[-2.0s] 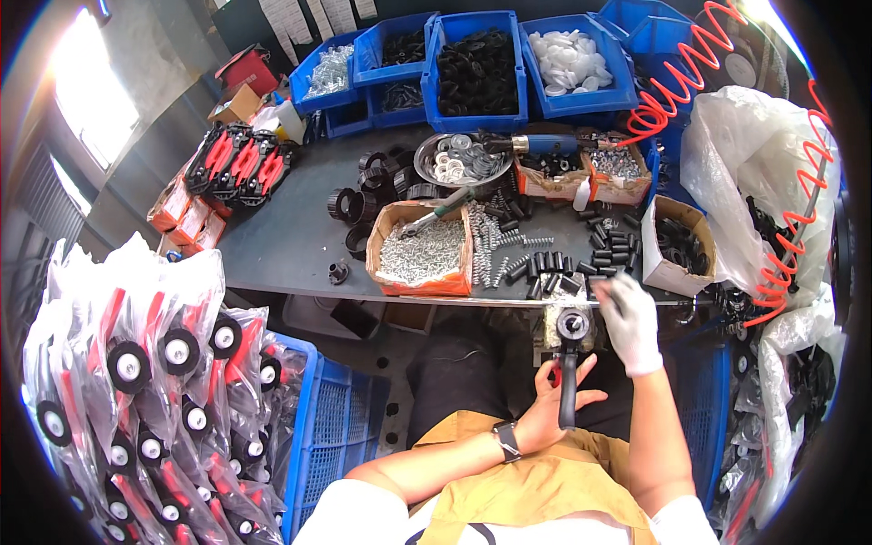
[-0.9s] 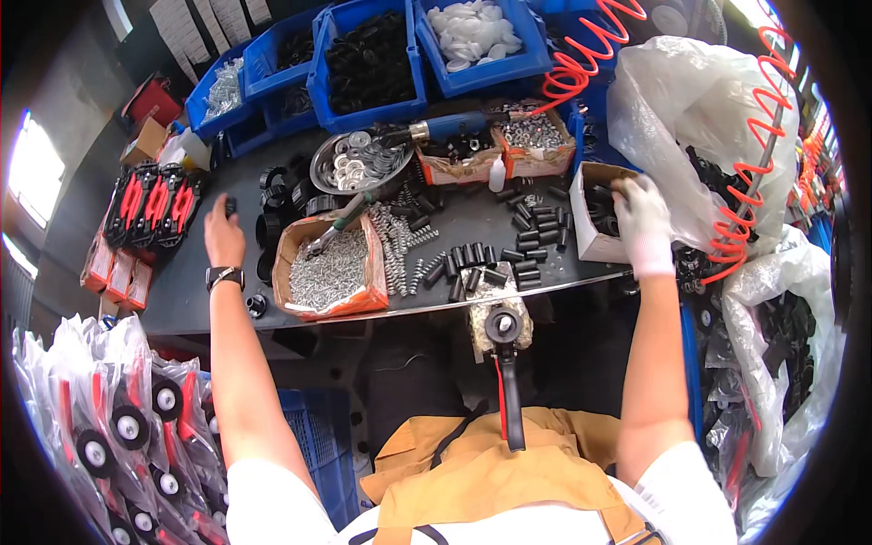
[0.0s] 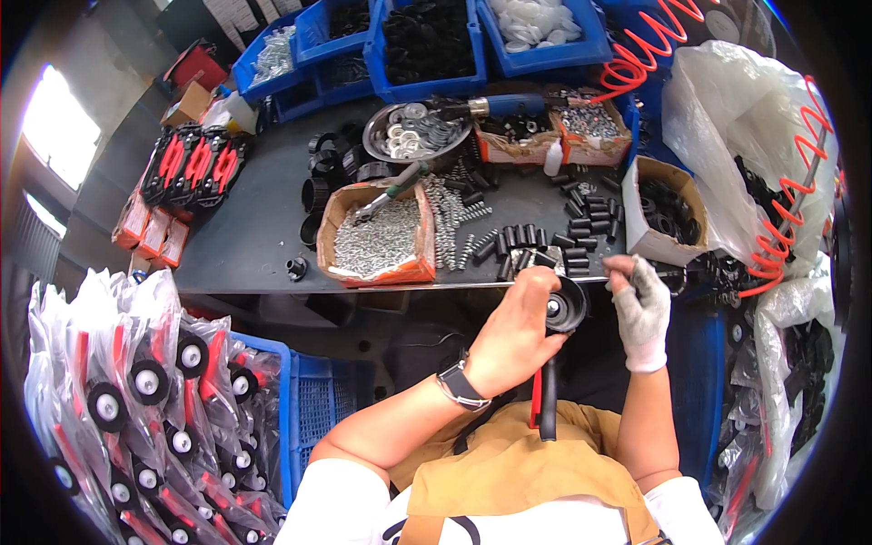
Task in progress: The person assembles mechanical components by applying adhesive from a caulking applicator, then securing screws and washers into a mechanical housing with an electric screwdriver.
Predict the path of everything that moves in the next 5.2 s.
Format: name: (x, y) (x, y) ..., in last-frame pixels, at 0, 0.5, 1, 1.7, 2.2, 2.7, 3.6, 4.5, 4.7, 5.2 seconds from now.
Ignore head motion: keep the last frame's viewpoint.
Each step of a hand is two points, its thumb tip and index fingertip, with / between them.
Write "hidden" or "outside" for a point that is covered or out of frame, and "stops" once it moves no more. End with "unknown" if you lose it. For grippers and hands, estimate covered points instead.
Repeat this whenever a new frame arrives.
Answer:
small black threaded plug: (296, 268) (296, 268) (308, 255) (544, 310) (560, 327) (561, 325) (555, 320) hidden hidden (553, 304)
small white glue bottle: (553, 158) (560, 156) (568, 153) (591, 309) (591, 308) (591, 307) (592, 305) (552, 156) stops
blue pneumatic ratchet wrench: (504, 106) (504, 106) (504, 106) (504, 106) (504, 106) (504, 106) (504, 106) (504, 106) (501, 107) (614, 253)
left hand: (564, 334)/(556, 287) (297, 275)/(232, 274) (332, 262)/(268, 249) (546, 342)/(513, 269) (539, 350)/(518, 261) (538, 351)/(507, 264) (540, 348)/(497, 252) (546, 324)/(561, 289) (563, 308)/(564, 289) (560, 345)/(553, 280)
right hand: (616, 278)/(612, 268) (554, 175)/(579, 156) (569, 168)/(582, 147) (569, 332)/(590, 293) (609, 311)/(611, 290) (611, 313)/(609, 298) (614, 312)/(613, 294) (549, 134)/(564, 119) (515, 123)/(507, 100) (620, 303)/(614, 245)

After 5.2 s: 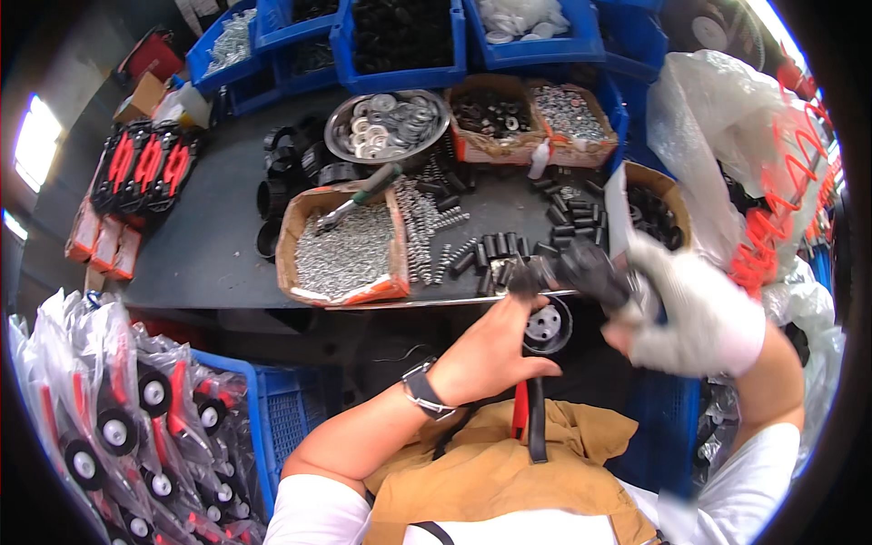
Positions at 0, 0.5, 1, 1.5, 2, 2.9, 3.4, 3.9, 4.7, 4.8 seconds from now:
black caulking gun body with red trigger: (538, 357) (541, 367) (543, 358) (544, 355) (528, 352) (539, 360) (535, 361) (539, 388) (519, 341) (527, 341)
blue pneumatic ratchet wrench: (629, 293) (629, 344) (613, 337) (615, 345) (625, 332) (604, 357) (633, 330) (491, 103) (505, 102) (505, 102)
left hand: (549, 364)/(542, 297) (558, 361)/(545, 305) (573, 352)/(541, 293) (575, 345)/(532, 314) (559, 360)/(524, 302) (575, 356)/(531, 311) (569, 366)/(529, 300) (583, 344)/(582, 277) (558, 331)/(548, 304) (565, 329)/(556, 307)
right hand: (623, 334)/(619, 273) (626, 372)/(623, 322) (612, 368)/(616, 318) (614, 370)/(623, 334) (626, 354)/(624, 324) (593, 384)/(614, 341) (644, 358)/(631, 311) (484, 125)/(464, 98) (483, 334)/(486, 328) (504, 335)/(504, 328)

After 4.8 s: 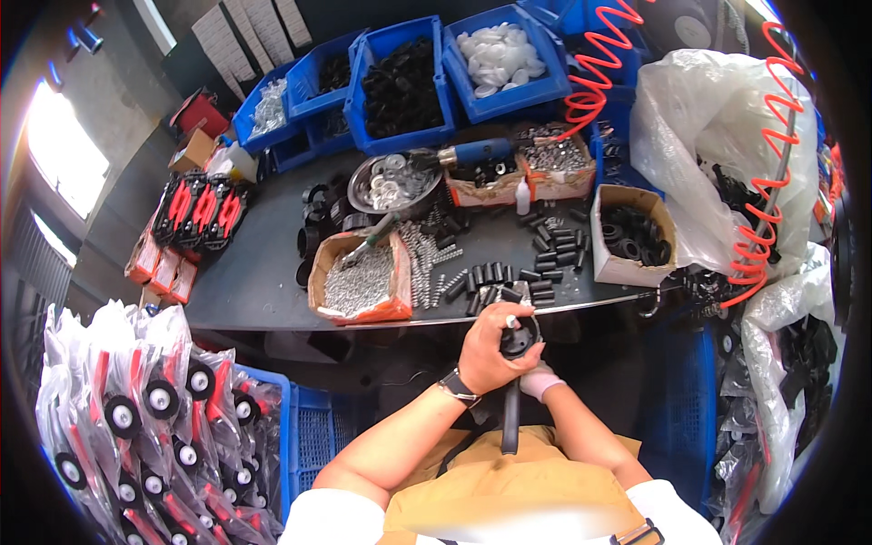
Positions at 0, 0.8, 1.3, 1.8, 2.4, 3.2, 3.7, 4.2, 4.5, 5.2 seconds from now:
black caulking gun body with red trigger: (515, 361) (501, 360) (501, 360) (501, 360) (501, 360) (501, 360) (501, 360) (501, 360) (498, 361) (502, 374)
black ribbed ring collar: (516, 335) (501, 341) stops
round metal washer: hidden hidden hidden hidden hidden (435, 202) (509, 328) stops
left hand: (536, 343)/(516, 322) (488, 80)/(491, 81) (472, 65)/(468, 60) (368, 168)/(368, 170) (383, 194)/(380, 188) (427, 198)/(422, 201) (483, 345)/(502, 341) (537, 341)/(519, 294) (536, 364)/(496, 288) (525, 348)/(504, 299)
right hand: (510, 363)/(512, 357) (555, 154)/(556, 151) (524, 348)/(518, 341) (505, 338)/(513, 320) (565, 318)/(551, 315) (513, 322)/(520, 317) (536, 144)/(543, 144) (557, 164)/(556, 158) (540, 232)/(534, 221) (521, 344)/(511, 324)

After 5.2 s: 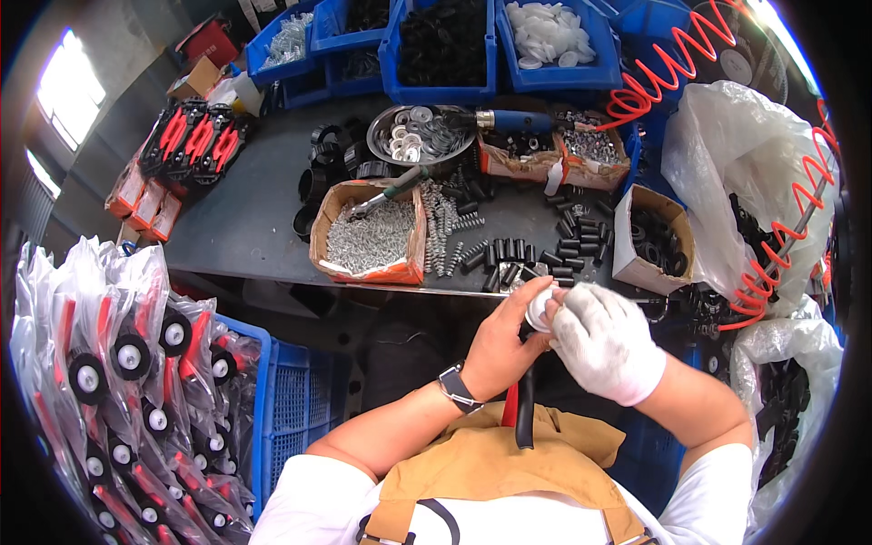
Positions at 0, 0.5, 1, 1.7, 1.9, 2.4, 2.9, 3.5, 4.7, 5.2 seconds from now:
black caulking gun body with red trigger: (529, 357) (530, 349) (532, 351) (451, 275) (489, 194) (513, 260) (494, 242) (594, 276) (615, 363) (624, 367)
black ribbed ring collar: (534, 327) (539, 333) (543, 338) (178, 345) (442, 124) (491, 216) (418, 199) (568, 234) (596, 326) (592, 345)
white plastic piston disc: (542, 309) (545, 313) (543, 316) (116, 121) (344, 25) outside (152, 93) outside outside (363, 47)
black plastic housing cover: hidden hidden hidden hidden hidden hidden hidden hidden (783, 423) (655, 385)
left hand: (554, 333)/(546, 279) (539, 323)/(541, 274) (540, 330)/(553, 304) (186, 477)/outside (339, 176)/(399, 160) (523, 321)/(492, 298) (522, 310)/(518, 286) (598, 349)/(582, 344) (589, 407)/(607, 329) (597, 399)/(612, 358)
right hand: (560, 330)/(557, 307) (547, 359)/(549, 302) (572, 327)/(546, 321) (575, 388)/(575, 385) (601, 383)/(599, 395) (587, 374)/(560, 354) (732, 177)/(728, 181) (746, 194)/(754, 185) (776, 415)/(780, 417) (631, 377)/(655, 361)

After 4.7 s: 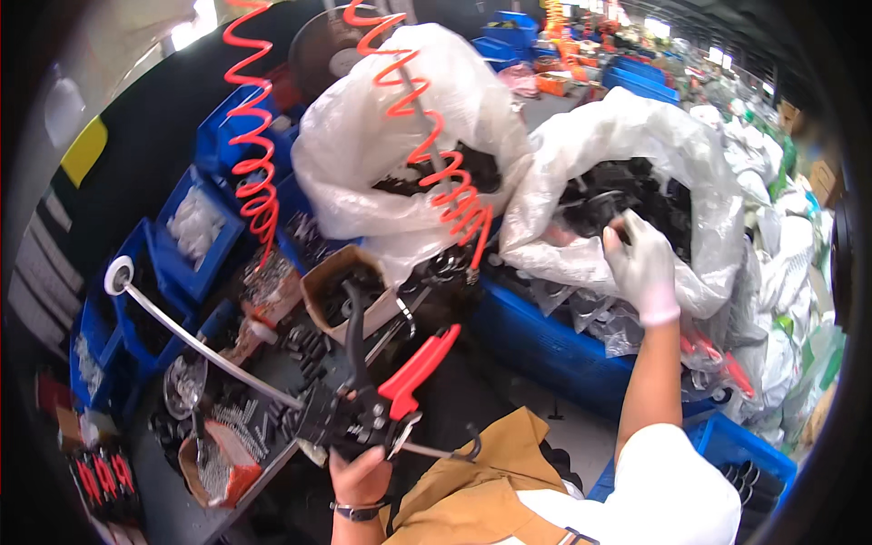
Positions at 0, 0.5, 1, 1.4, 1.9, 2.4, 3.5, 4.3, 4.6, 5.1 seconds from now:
black caulking gun body with red trigger: (357, 420) (352, 422) (315, 438) (306, 433) stops
black ribbed ring collar: (317, 414) (337, 422) (285, 411) stops
white plastic piston disc: (119, 275) (110, 376) (204, 307) (203, 304) (203, 304) (203, 304) (203, 304) (197, 313) stops
black plastic housing cover: (620, 232) (354, 425) (318, 444) (305, 439) stops
black power screwdriver: hidden hidden (482, 258) (493, 251) (480, 279) (520, 345) (252, 505) (248, 408) (249, 462) (252, 509)
small silver screws: hidden hidden hidden hidden (204, 448) hidden (331, 478) hidden hidden (329, 479)
left hand: (385, 454)/(351, 396) (384, 445)/(386, 403) (300, 417)/(326, 419) (229, 456)/(221, 449) (195, 445)/(197, 439) (189, 443)/(187, 435) (316, 473)/(336, 479) (322, 436)/(330, 431) (293, 470)/(294, 458) (315, 481)/(333, 475)
right hand: (609, 235)/(618, 227) (380, 415)/(368, 397) (496, 303)/(519, 274) (492, 280)/(506, 262) (475, 308)/(490, 286) (507, 368)/(516, 317) (302, 535)/(245, 447) (231, 437)/(219, 371) (264, 494)/(219, 399) (304, 544)/(243, 450)

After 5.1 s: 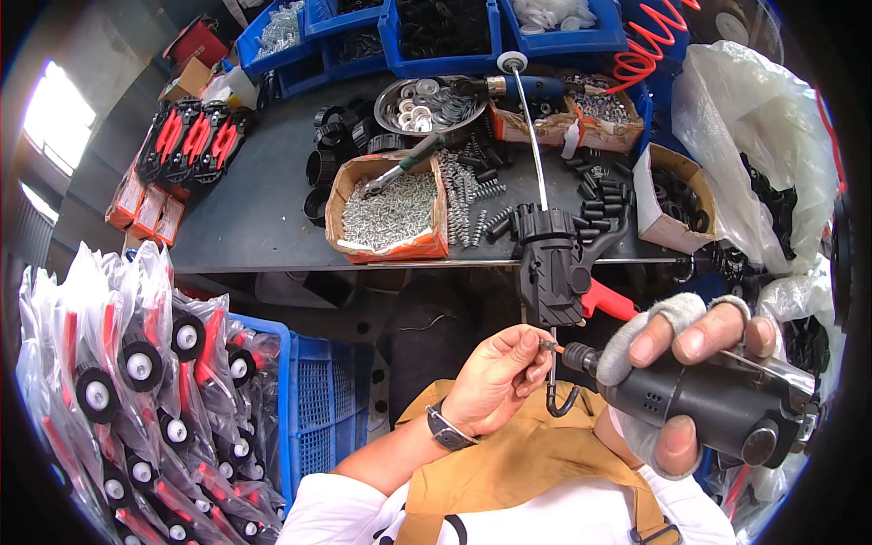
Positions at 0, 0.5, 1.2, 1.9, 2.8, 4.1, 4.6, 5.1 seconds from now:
black caulking gun body with red trigger: (553, 275) (553, 275) (553, 275) (553, 275) (554, 273) (683, 374) (666, 411) (691, 460)
black ribbed ring collar: (546, 229) (546, 229) (546, 229) (546, 229) (546, 227) (683, 326) (663, 389) (673, 467)
white plastic piston disc: (512, 63) (512, 63) (512, 63) (512, 63) (512, 62) hidden (807, 306) hidden
black power screwdriver: (702, 398) (720, 355) (688, 216) (725, 393) (677, 316) hidden hidden hidden
small silver screws: (548, 345) (563, 317) (565, 337) (565, 347) hidden hidden hidden hidden
left hand: (529, 334)/(553, 343) (468, 309)/(482, 305) (511, 283)/(522, 296) (550, 311)/(560, 343) (543, 272)/(532, 306) (675, 380)/(704, 305) (634, 409)/(692, 373) (658, 437)/(692, 457)
right hand: (646, 467)/(760, 310) (688, 408)/(756, 262) (679, 225)/(700, 158) (662, 491)/(780, 342) (642, 337)/(673, 247) outside outside outside

